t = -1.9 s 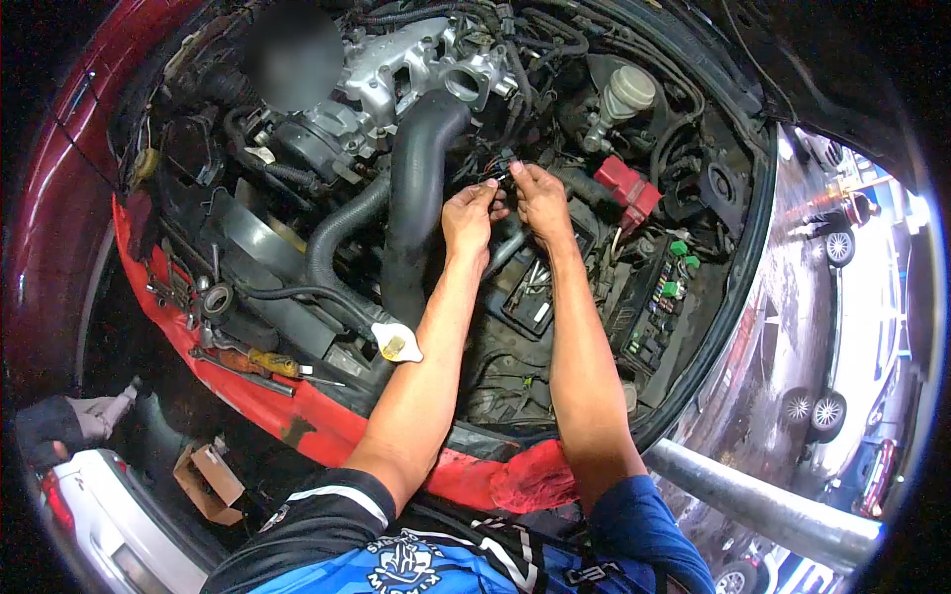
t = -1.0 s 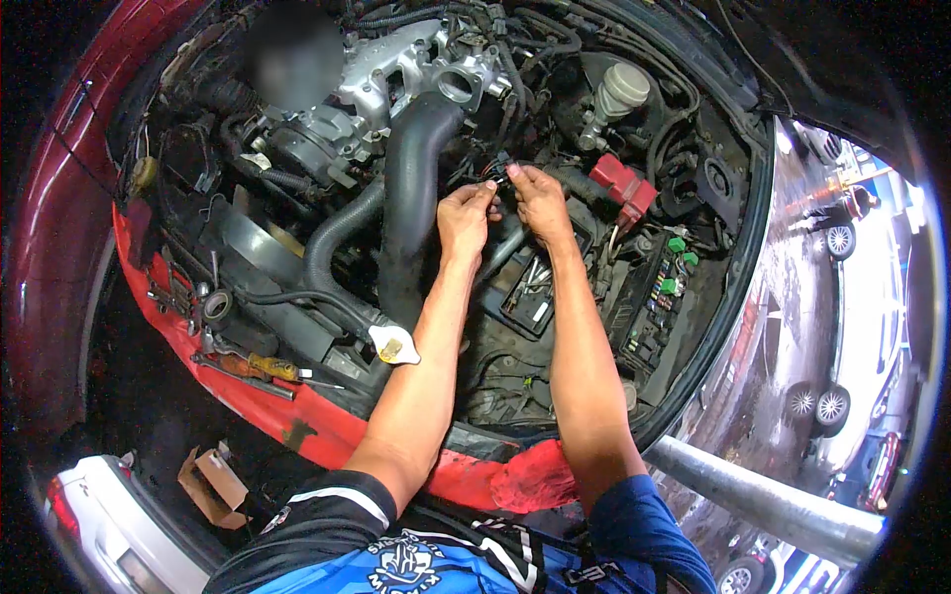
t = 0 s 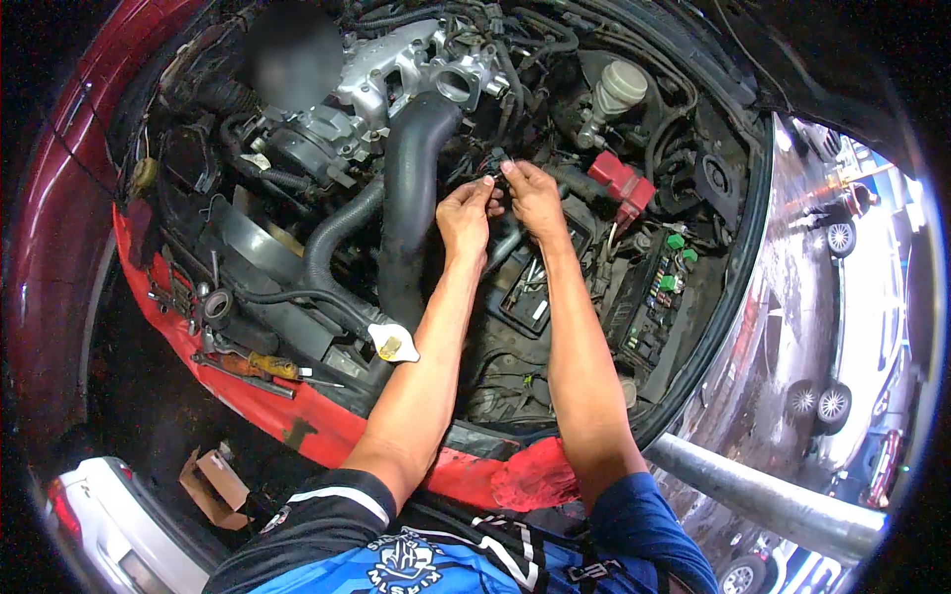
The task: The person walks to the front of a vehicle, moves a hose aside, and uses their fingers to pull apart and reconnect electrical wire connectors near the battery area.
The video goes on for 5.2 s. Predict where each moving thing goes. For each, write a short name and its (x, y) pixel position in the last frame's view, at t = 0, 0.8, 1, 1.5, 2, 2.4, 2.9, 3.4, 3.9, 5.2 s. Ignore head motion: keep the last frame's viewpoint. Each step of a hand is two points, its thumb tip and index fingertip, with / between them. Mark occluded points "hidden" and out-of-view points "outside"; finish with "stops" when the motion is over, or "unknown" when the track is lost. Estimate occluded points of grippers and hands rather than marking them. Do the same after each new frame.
right hand: (504, 161)/(505, 178) (504, 161)/(506, 181) (503, 163)/(504, 188) (504, 164)/(502, 186) (502, 162)/(502, 179) (502, 163)/(501, 182) (502, 164)/(503, 185) (500, 167)/(497, 187) (501, 164)/(500, 189) (493, 170)/(490, 193)

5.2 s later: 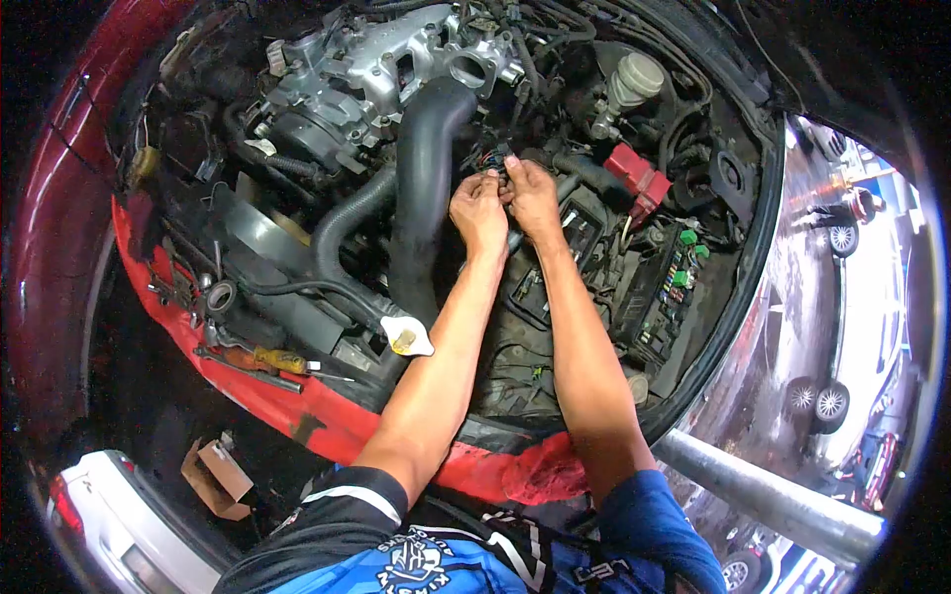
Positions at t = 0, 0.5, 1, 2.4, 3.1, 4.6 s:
black electrical wire connector: (501, 165) (506, 154) (490, 158) (501, 158) (526, 173) (515, 173)
left hand: (495, 171)/(499, 175) (498, 167)/(491, 148) (491, 169)/(479, 143) (501, 168)/(487, 144) (514, 173)/(517, 176) (506, 170)/(513, 181)
right hand: (507, 159)/(504, 182) (521, 158)/(517, 169) (503, 179)/(508, 168) (516, 172)/(518, 165) (541, 169)/(537, 186) (526, 169)/(521, 185)

